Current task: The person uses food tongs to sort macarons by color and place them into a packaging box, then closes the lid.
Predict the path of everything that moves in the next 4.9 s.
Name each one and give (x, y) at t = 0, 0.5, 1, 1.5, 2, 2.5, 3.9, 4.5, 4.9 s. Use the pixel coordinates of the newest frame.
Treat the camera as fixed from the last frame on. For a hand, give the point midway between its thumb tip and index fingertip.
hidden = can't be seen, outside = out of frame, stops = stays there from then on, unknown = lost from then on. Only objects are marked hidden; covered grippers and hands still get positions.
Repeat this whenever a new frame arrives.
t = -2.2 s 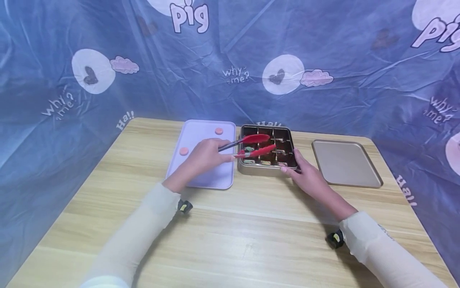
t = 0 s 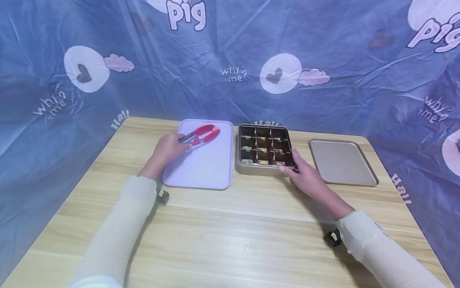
red-tipped food tongs: (193, 138) (192, 138) (200, 134) (221, 133) (237, 134) (249, 136) (234, 135) (213, 140) (193, 145)
pink macaron: (215, 130) (214, 128) (226, 125) (249, 123) (266, 126) (276, 130) hidden hidden hidden
left hand: (190, 142) (188, 140) (197, 137) (221, 137) (238, 139) (249, 137) (234, 140) (211, 143) (189, 148)

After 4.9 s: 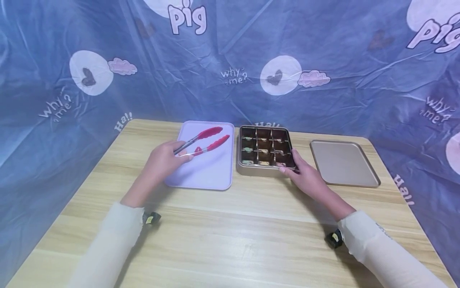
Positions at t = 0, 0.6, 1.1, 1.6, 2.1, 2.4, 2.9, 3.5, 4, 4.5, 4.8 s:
red-tipped food tongs: (194, 146) (172, 156) (158, 162) (156, 162) (157, 163) (157, 163) (159, 164) (171, 159) (193, 153) (214, 147) (225, 145)
pink macaron: (182, 152) (182, 152) (182, 152) (182, 152) (183, 153) (184, 154) (186, 153) (200, 147) (222, 142) (243, 137) (254, 135)
left hand: (190, 150) (168, 160) (155, 165) (151, 166) (153, 168) (153, 167) (154, 168) (167, 163) (189, 156) (212, 149) (224, 147)

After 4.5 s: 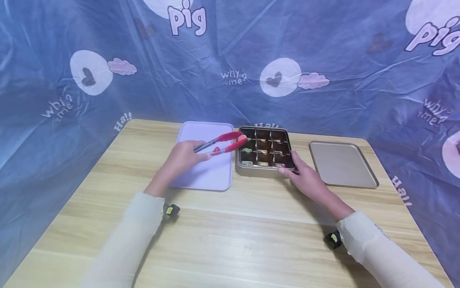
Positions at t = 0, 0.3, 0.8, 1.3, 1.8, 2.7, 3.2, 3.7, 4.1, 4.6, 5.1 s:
red-tipped food tongs: (213, 147) (224, 146) (237, 144) (241, 141) (252, 148) (231, 142) (200, 144) (163, 144) (148, 146) (143, 149) (142, 150)
pink macaron: (242, 138) (253, 136) (266, 136) (269, 133) (280, 144) hidden hidden hidden hidden hidden hidden
left hand: (211, 150) (223, 147) (236, 146) (240, 143) (250, 148) (228, 145) (197, 147) (162, 146) (149, 150) (144, 156) (143, 158)

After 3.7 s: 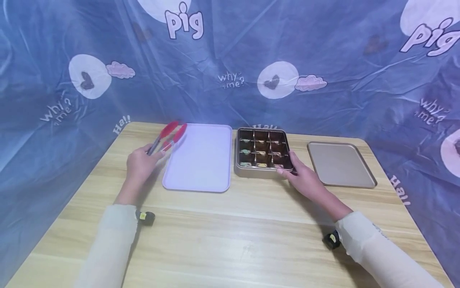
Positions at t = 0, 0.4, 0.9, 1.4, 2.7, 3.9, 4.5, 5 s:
red-tipped food tongs: (160, 146) (146, 149) (141, 152) stops
left hand: (160, 148) (147, 152) (142, 158) (141, 161) (149, 148) (269, 139) (318, 155) (334, 168)

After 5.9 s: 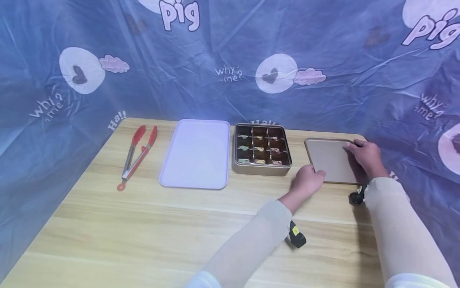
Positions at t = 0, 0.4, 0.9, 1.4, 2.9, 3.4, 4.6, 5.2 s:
square gold tin lid: (337, 162) (336, 168) (335, 165) (337, 158) (320, 154) (289, 153) (258, 150) (259, 141)
left hand: (328, 176) (328, 173) (321, 166) (324, 172) (294, 163) (262, 167) (232, 170) (228, 159)

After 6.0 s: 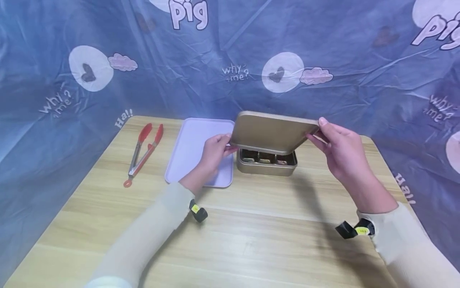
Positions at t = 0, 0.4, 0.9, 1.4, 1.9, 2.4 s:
square gold tin lid: (273, 133) (274, 140) (270, 142) (270, 139) (268, 141) (266, 143)
left hand: (236, 136) (238, 129) (244, 121) stops
right hand: (322, 121) (317, 135) (309, 146) (305, 147) (302, 148) (300, 149)

